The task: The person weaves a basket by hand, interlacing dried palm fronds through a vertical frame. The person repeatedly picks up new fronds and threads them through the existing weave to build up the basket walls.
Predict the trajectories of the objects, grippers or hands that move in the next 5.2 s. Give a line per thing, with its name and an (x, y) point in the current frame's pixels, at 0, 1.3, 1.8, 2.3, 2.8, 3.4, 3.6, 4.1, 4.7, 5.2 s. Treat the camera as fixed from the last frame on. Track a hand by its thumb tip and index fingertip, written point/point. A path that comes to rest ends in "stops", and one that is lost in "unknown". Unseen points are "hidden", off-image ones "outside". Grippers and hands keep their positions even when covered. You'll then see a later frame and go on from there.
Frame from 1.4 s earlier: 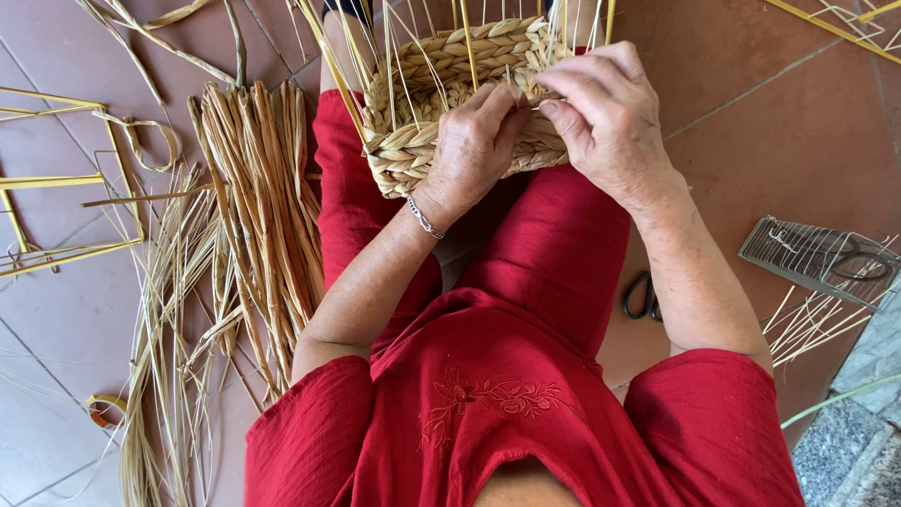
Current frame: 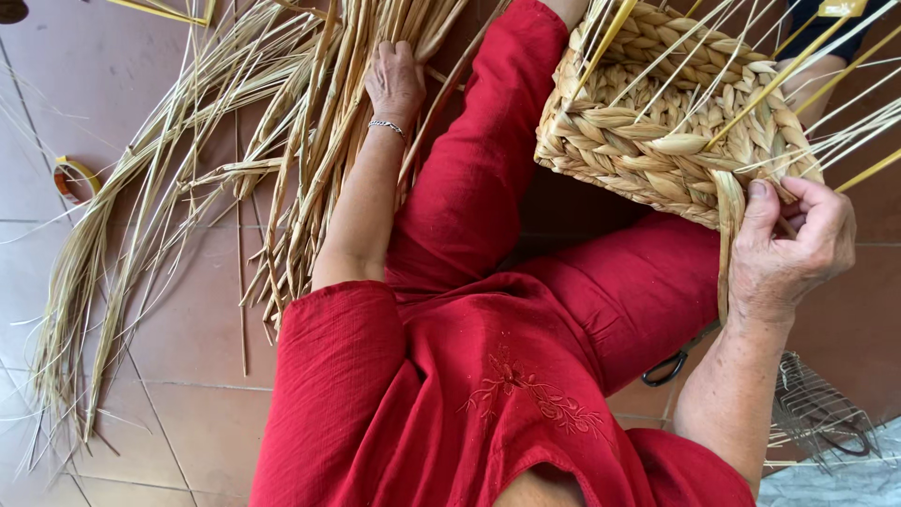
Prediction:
woven rectangular basket: (669, 124) (701, 138) (714, 137) (707, 128) (705, 134) (731, 135) (725, 135) (738, 139) (713, 133) (749, 147)
long dried frond: hidden (823, 331) (899, 313) outside (892, 256) outside (885, 236) outside (851, 252) outside
left hand: (415, 59)/(406, 55) (416, 115)/(411, 77) (758, 177)/(783, 165) (739, 181)/(748, 176) (746, 115)/(785, 108) (776, 226)/(770, 185) (814, 180)/(797, 176) (783, 201)/(789, 192) (752, 145)/(767, 140) (772, 201)/(871, 177)
right hand: (759, 195)/(782, 195) outside (834, 193)/(850, 203) (769, 171)/(798, 193) (756, 235)/(779, 238) (900, 189)/(885, 209) (872, 209)/(856, 210) (819, 185)/(857, 208) (815, 260)/(867, 273) (844, 235)/(864, 244)

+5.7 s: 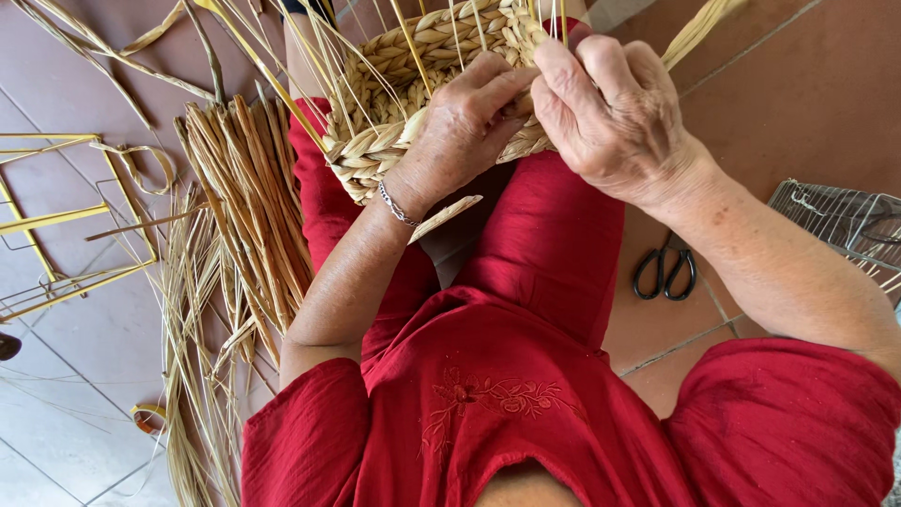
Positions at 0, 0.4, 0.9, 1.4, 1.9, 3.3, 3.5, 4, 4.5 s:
pale dried frond: (442, 217) (442, 217) (442, 217) (423, 224) (534, 259) (666, 56) (671, 63) hidden hidden
left hand: (521, 116)/(533, 71) (523, 88)/(526, 57) (515, 84)/(501, 81) (432, 231)/(404, 212) (527, 217)/(524, 175) (520, 71)/(498, 17) (552, 80)/(566, 52) (554, 67)/(541, 63) (551, 58)/(545, 69)
right hand: (550, 83)/(554, 77) (575, 74)/(584, 70) (553, 83)/(590, 75) (603, 77)/(631, 66) (687, 141)/(658, 141) (578, 141)/(610, 101) (607, 145)/(608, 115) (645, 35)/(629, 28) (574, 7)/(558, 8)

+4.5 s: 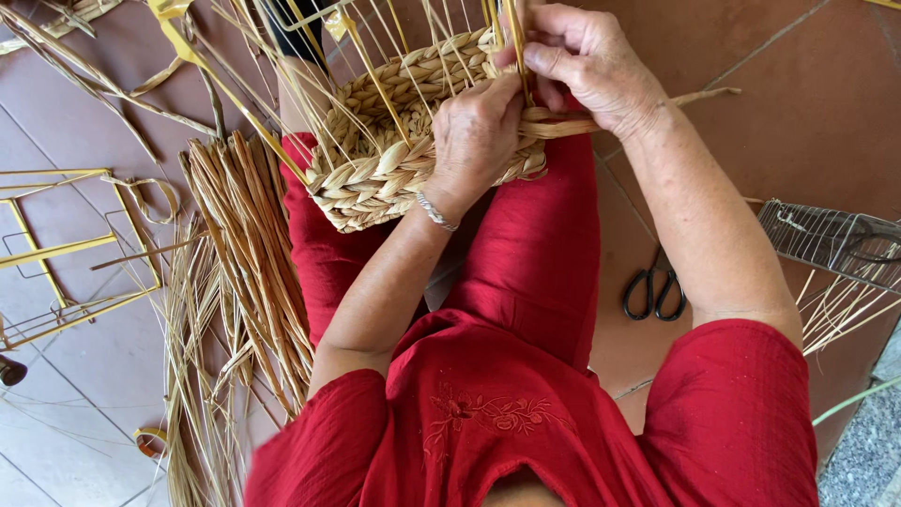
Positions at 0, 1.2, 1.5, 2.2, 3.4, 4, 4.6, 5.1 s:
woven rectangular basket: (425, 130) (428, 132) (429, 133) (420, 132) (411, 130) (411, 135) (404, 135) (392, 138)
left hand: (517, 89)/(512, 98) (512, 117)/(517, 98) (502, 119)/(511, 102) (481, 127)/(501, 88) (337, 229)/(327, 233) (340, 292)/(364, 281) (477, 122)/(465, 111) (427, 136)/(426, 125)
right hand: (528, 43)/(514, 44) (535, 163)/(553, 141) (552, 94)/(551, 82) (519, 65)/(522, 50) (521, 79)/(539, 66) (493, 106)/(495, 97) (497, 104)/(491, 94) (481, 111)/(481, 113)

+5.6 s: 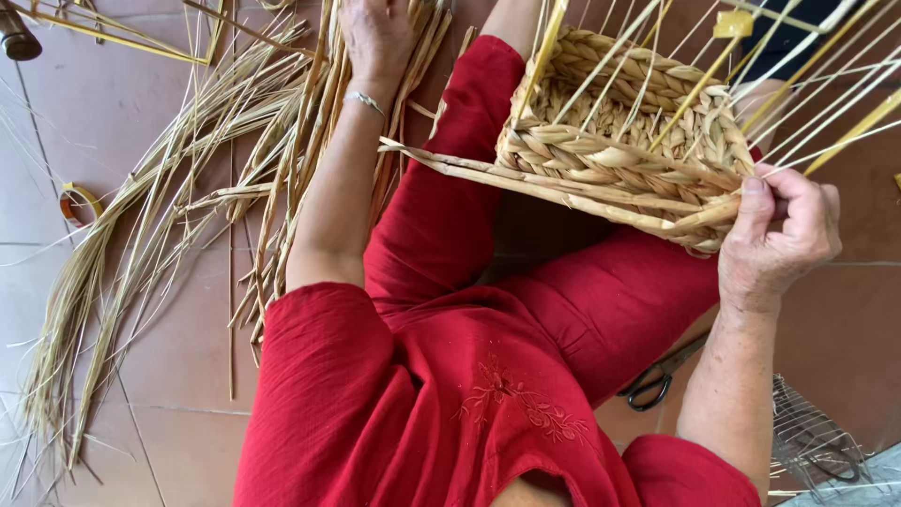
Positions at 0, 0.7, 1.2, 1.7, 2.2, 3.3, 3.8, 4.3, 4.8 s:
woven rectangular basket: (629, 138) (648, 131) (673, 145) (681, 145) (680, 144) (674, 139) (669, 139) (669, 136) (680, 142)
slender dried frond: hidden outside (829, 324) hidden hidden hidden hidden hidden hidden
left hand: outside (575, 148)/(581, 141) (734, 188)/(746, 168) (660, 233)/(692, 197) (708, 188)/(742, 176) (624, 141)/(648, 125) (629, 225)/(654, 190) (677, 200)/(708, 184) (692, 131)/(697, 139)
right hand: (756, 190)/(760, 180) (765, 192)/(772, 194) (753, 213)/(775, 219) (777, 170)/(821, 156) (743, 179)/(764, 174) (721, 179)/(738, 184) (726, 145)/(732, 138) (717, 160)/(731, 155) (730, 169)/(749, 154)

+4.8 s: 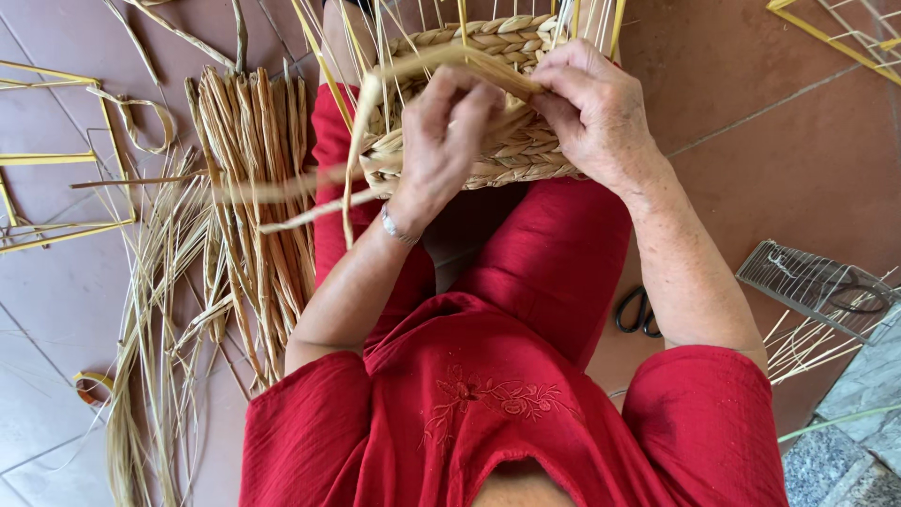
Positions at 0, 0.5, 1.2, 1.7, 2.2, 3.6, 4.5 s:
woven rectangular basket: (476, 104) (468, 105) (442, 117) (441, 116) (445, 110) (456, 108) (462, 112)
left hand: (476, 91)/(487, 94) (435, 110)/(425, 101) (226, 157)/(229, 165) (209, 155)/(190, 146) (62, 192)/(11, 178) (375, 139)/(383, 131) (467, 89)/(433, 37)
right hand: (535, 103)/(535, 84) (516, 124)/(521, 115) (524, 112)/(520, 102) (514, 110)/(516, 107) (514, 105)/(517, 107) (487, 136)/(490, 112) (490, 111)/(482, 97)

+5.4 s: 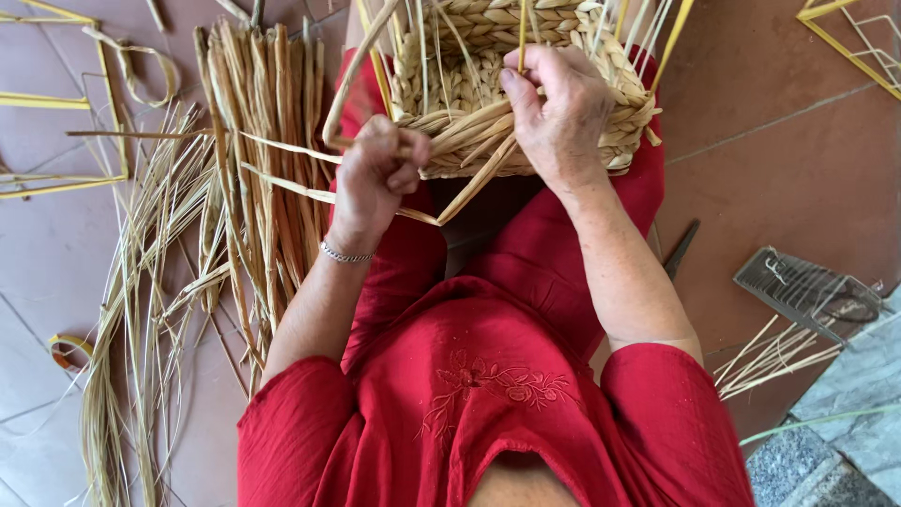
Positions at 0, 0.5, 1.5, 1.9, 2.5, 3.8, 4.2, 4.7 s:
woven rectangular basket: (518, 90) (517, 90) (506, 92) (508, 89) (504, 94) (497, 88) stops
left hand: (391, 132)/(382, 145) (244, 125)/(294, 106) (464, 131)/(472, 110) (441, 106)/(455, 100) (410, 122)/(409, 116) (446, 132)/(445, 127) (415, 140)/(385, 79) (400, 119)/(384, 102)
right hand: (506, 65)/(518, 62) (520, 72)/(538, 53) (511, 111)/(509, 98) (502, 100)/(498, 94) (475, 102)/(485, 112) (467, 103)/(467, 94) (456, 122)/(452, 118) (459, 71)/(466, 83)

